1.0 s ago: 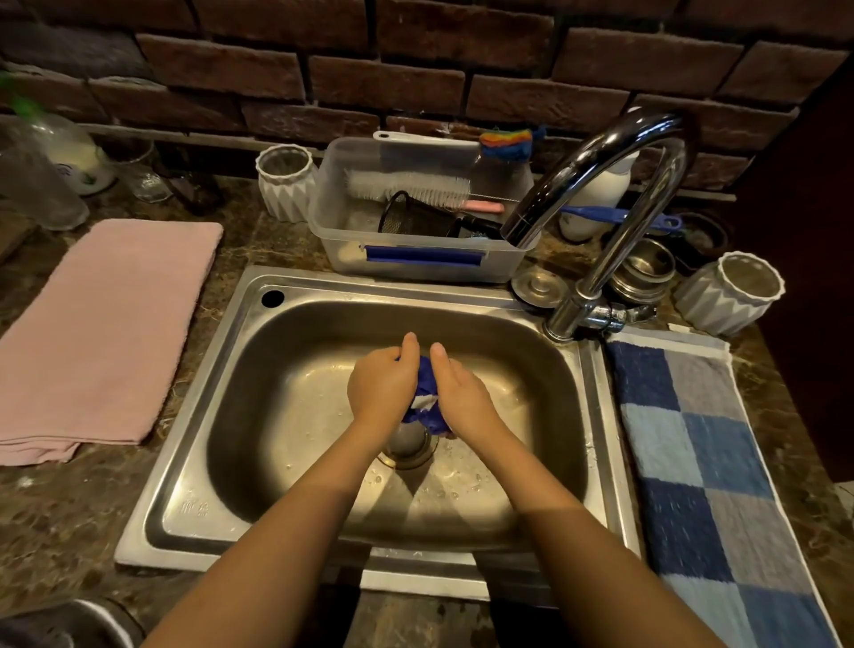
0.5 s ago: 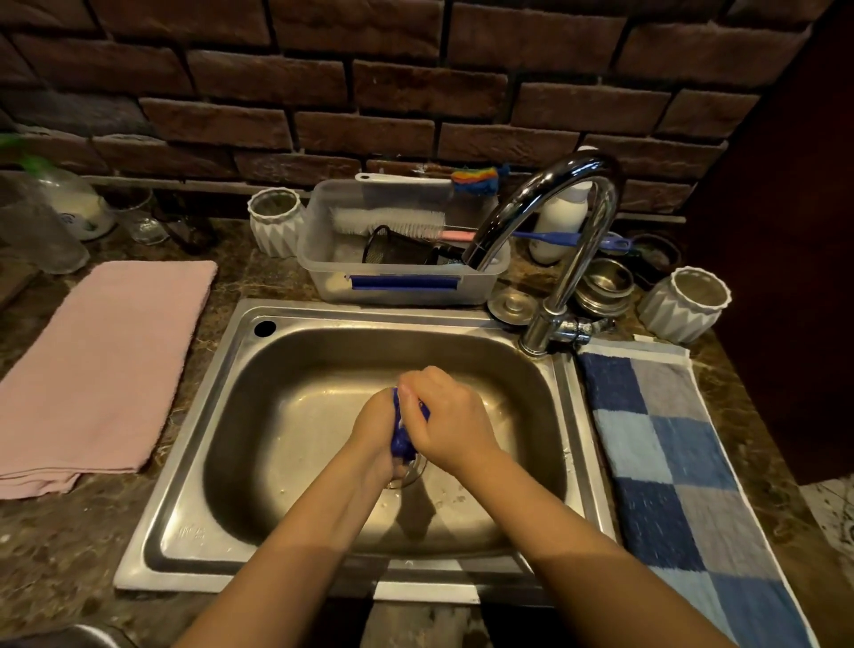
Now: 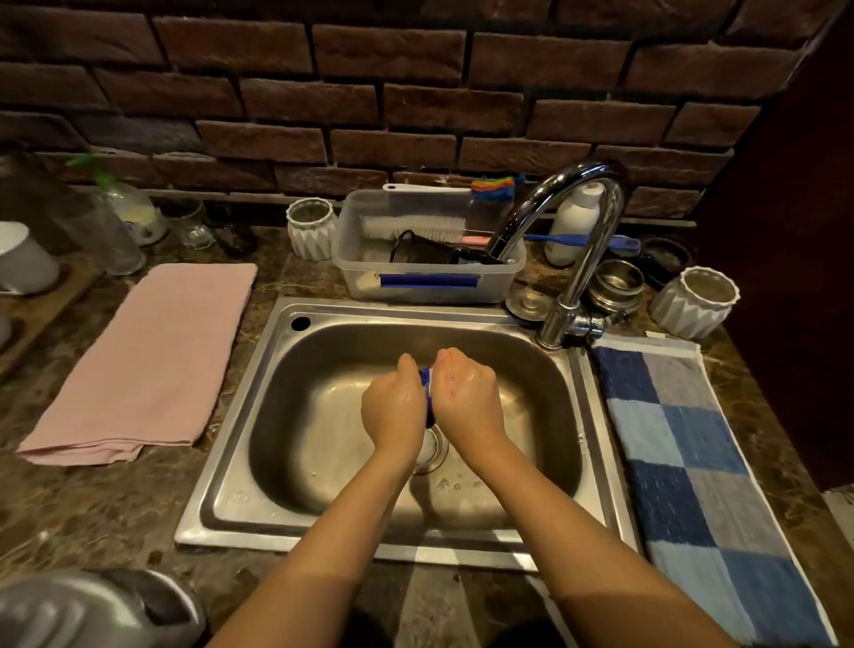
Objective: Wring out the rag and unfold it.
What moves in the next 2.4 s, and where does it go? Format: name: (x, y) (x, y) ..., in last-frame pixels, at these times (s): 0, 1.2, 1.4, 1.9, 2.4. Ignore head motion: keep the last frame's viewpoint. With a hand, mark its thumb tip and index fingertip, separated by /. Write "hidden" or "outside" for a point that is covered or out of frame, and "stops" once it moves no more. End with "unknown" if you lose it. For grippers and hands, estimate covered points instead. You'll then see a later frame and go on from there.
dark blue rag: (427, 393) (433, 464) (429, 518) outside outside
left hand: (401, 355)/(422, 383) (419, 443)/(432, 426) (425, 487)/(441, 469) outside outside
right hand: (435, 352)/(434, 375) (443, 446)/(437, 414) (445, 505)/(430, 490) (578, 636)/(558, 613) outside

